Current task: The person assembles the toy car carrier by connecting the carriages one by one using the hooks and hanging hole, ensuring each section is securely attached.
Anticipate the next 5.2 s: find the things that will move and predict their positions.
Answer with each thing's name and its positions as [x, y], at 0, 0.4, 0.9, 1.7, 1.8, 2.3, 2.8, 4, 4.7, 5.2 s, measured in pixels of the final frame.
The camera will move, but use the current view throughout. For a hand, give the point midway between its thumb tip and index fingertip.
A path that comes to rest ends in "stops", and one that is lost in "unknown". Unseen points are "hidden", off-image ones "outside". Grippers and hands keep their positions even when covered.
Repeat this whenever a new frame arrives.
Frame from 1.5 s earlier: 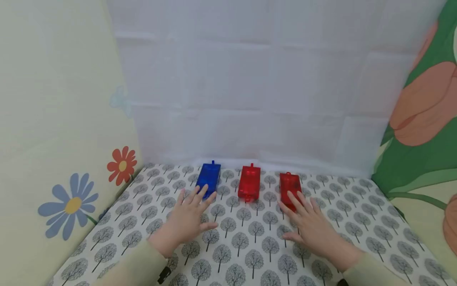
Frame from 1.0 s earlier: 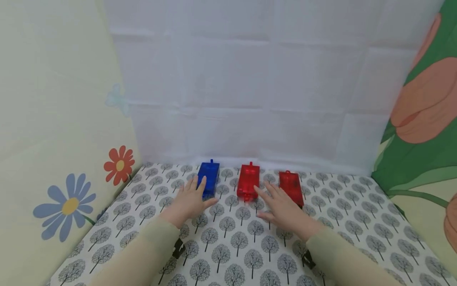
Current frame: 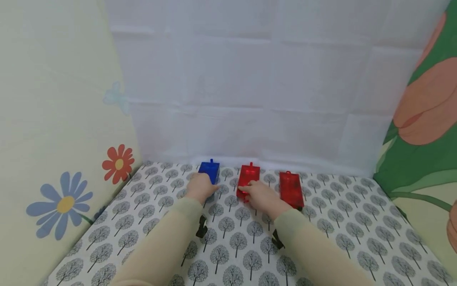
blue toy carriage: [208, 176] [207, 177] [210, 178] [213, 197] [213, 203] [217, 224] [219, 233] stops
red toy carriage: [248, 180] [248, 180] [248, 180] [248, 180] [248, 180] [248, 180] [248, 180] [248, 180] [248, 187] [253, 193]
left hand: [199, 185] [195, 186] [190, 187] [189, 197] [189, 201] [193, 221] [194, 229] [213, 231] stops

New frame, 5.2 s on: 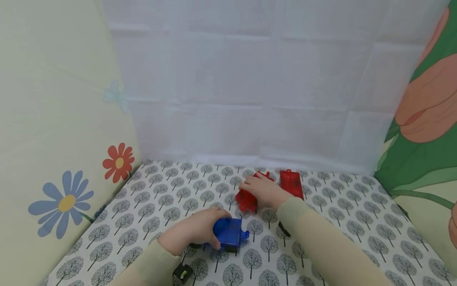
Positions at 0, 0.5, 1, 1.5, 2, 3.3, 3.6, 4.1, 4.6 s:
red toy carriage: [253, 191] [253, 190] [260, 188] [270, 202] [275, 215] [278, 233] [278, 235] stops
right hand: [233, 196] [230, 195] [231, 192] [239, 203] [244, 215] [246, 231] [246, 232] [246, 233] [244, 236]

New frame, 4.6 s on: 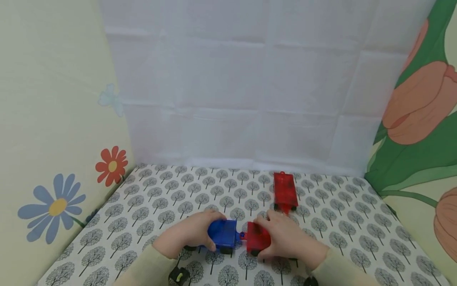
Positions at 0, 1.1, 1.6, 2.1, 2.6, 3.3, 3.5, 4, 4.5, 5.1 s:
blue toy carriage: [214, 234] [202, 231] stops
red toy carriage: [285, 191] [285, 191] [285, 191] [285, 191] [287, 190] [287, 191] [286, 191] [289, 191] [291, 188] [296, 191]
left hand: [208, 231] [249, 239] stops
right hand: [239, 237] [238, 229] [245, 223] [272, 181] [269, 181] [264, 185] [265, 185] [269, 185] [270, 181] [277, 185]

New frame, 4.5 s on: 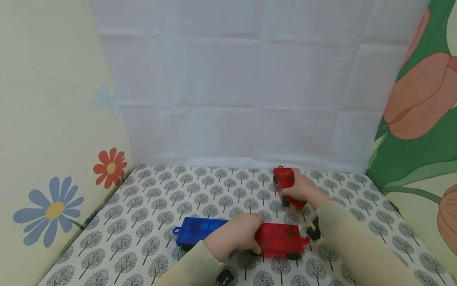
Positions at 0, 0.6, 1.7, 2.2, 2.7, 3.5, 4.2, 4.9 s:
red toy carriage: [289, 188] [294, 190] [320, 205] [330, 219] [332, 225] [335, 236] [335, 240] [334, 242]
right hand: [270, 180] [277, 184] [304, 202] [317, 217] [320, 224] [325, 232] [326, 237] [326, 239]

